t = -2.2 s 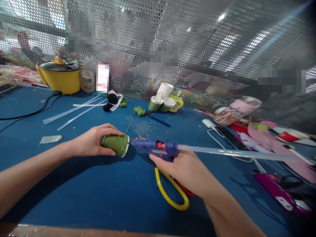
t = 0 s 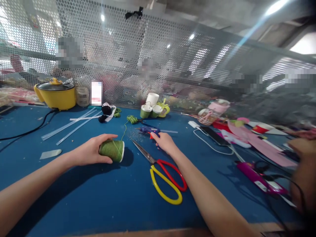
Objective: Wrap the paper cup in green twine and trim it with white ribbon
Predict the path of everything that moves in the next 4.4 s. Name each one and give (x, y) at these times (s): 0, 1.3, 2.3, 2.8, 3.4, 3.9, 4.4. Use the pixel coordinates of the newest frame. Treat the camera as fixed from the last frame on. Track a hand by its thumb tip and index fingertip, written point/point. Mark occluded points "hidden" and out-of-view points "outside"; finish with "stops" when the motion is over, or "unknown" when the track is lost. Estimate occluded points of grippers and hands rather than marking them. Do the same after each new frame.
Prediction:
paper cup wrapped in green twine: (113, 150) (117, 152) (119, 154) (118, 153) (119, 154) (119, 153) (117, 145)
left hand: (112, 159)/(117, 137) (118, 161)/(121, 141) (118, 166)/(124, 143) (118, 165)/(125, 143) (119, 166)/(124, 143) (118, 165)/(124, 142) (118, 157)/(120, 134)
right hand: (151, 133)/(154, 141) (129, 133)/(128, 130) (127, 138)/(126, 136) (127, 140)/(126, 137) (128, 141)/(127, 138) (127, 140)/(126, 137) (122, 145)/(125, 146)

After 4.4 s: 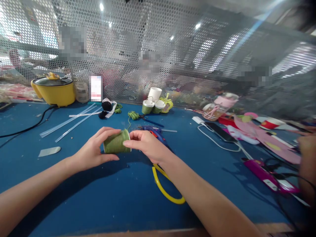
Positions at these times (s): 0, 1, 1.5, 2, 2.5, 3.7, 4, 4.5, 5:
paper cup wrapped in green twine: (117, 143) (117, 151) (120, 156) (120, 158) (116, 147) (113, 146) stops
blue hot glue gun: (156, 132) (156, 132) (156, 132) (156, 132) (153, 131) (150, 145) (150, 147) (149, 152) (151, 150)
left hand: (119, 155)/(120, 131) (119, 162)/(122, 132) (120, 165)/(130, 139) (121, 167)/(129, 148) (118, 156)/(122, 138) (115, 154)/(115, 138) stops
right hand: (123, 142)/(125, 143) (130, 126)/(123, 135) (132, 122)/(121, 128) (130, 124)/(123, 128) (154, 133)/(154, 131) (146, 153)/(148, 158) (146, 154)/(146, 158) (146, 157)/(151, 162) (147, 155)/(152, 159)

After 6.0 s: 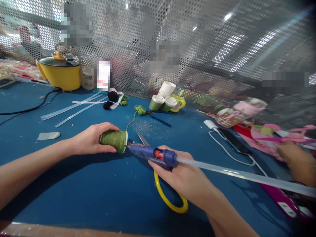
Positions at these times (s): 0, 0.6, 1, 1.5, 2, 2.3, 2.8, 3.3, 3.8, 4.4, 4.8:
blue hot glue gun: (156, 155) (158, 145) (158, 143) (159, 144) (159, 148) (159, 152) (155, 158) (156, 158) (158, 155) (166, 130) (164, 124)
left hand: (116, 149)/(119, 131) (115, 153)/(121, 135) (114, 154)/(122, 137) (114, 155)/(123, 138) (114, 154)/(122, 137) (114, 154)/(121, 136) stops
right hand: (152, 159)/(157, 165) (153, 150)/(154, 156) (154, 150)/(152, 154) (153, 151)/(156, 158) (156, 154)/(152, 157) (154, 157)/(153, 160) (151, 164)/(157, 172) (153, 162)/(156, 168) (153, 160)/(159, 165) (159, 138)/(160, 142) (159, 130)/(159, 132)

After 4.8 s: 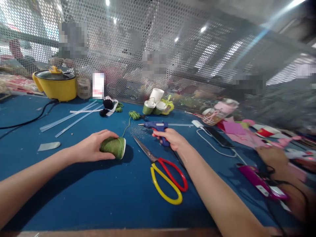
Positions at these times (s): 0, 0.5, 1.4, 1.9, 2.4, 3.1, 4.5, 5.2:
paper cup wrapped in green twine: (114, 147) (114, 146) (117, 147) (118, 151) (119, 151) (119, 151) (119, 151) (117, 140)
green twine: (129, 122) (129, 122) (132, 130) (131, 130) (131, 130) (130, 129) (129, 129) (131, 121)
left hand: (114, 155)/(118, 139) (114, 156)/(118, 136) (118, 156)/(119, 136) (118, 158)/(121, 141) (117, 161)/(122, 140) (117, 161)/(122, 140) (119, 162)/(123, 140) (118, 150)/(120, 131)
right hand: (153, 132)/(153, 134) (152, 130)/(159, 136) (129, 132)/(132, 133) (129, 133)/(129, 130) (128, 135)/(128, 132) (128, 136)/(128, 132) (127, 137)/(127, 135) (127, 136)/(127, 141)

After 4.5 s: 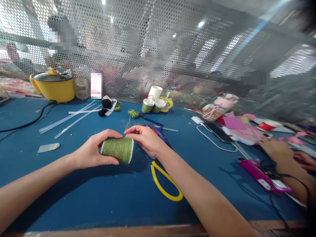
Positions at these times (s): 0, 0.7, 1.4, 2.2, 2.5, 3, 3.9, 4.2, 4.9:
paper cup wrapped in green twine: (118, 149) (116, 139) (114, 138) (120, 154) (122, 159) (116, 142) (113, 138) stops
blue hot glue gun: (157, 130) (157, 130) (157, 130) (157, 130) (157, 130) (155, 127) (150, 132) (148, 137) (147, 140)
green twine: (127, 127) (129, 119) (129, 119) (120, 121) (116, 132) (124, 116) stops
left hand: (118, 161)/(121, 138) (117, 149)/(118, 130) (117, 146)/(116, 128) (122, 159)/(123, 139) (123, 167)/(128, 147) (118, 149)/(119, 132) (114, 145)/(114, 130) (113, 142)/(112, 132) (114, 143)/(113, 132)
right hand: (125, 136)/(126, 133) (125, 135)/(126, 140) (120, 140)/(124, 143) (115, 111)/(114, 124) (105, 125)/(107, 134) (161, 131)/(162, 133) (146, 138)/(145, 142) (144, 142)/(143, 145) (145, 145)/(151, 148)

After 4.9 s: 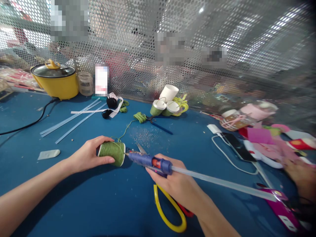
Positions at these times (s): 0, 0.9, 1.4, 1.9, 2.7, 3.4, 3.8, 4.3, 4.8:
blue hot glue gun: (152, 163) (154, 162) (154, 159) (153, 162) (153, 163) (151, 155) (154, 160) (152, 168) (158, 157)
left hand: (115, 158)/(114, 142) (114, 163)/(116, 145) (113, 165)/(117, 146) (114, 163)/(116, 144) (114, 162)/(115, 144) (114, 166)/(117, 146) (114, 164)/(117, 146) stops
right hand: (149, 167)/(156, 173) (153, 166)/(148, 169) (153, 163)/(148, 165) (152, 166)/(149, 170) (152, 167)/(152, 173) (148, 160)/(146, 159) (153, 164)/(148, 167) (151, 172)/(152, 178) (152, 160)/(152, 164)

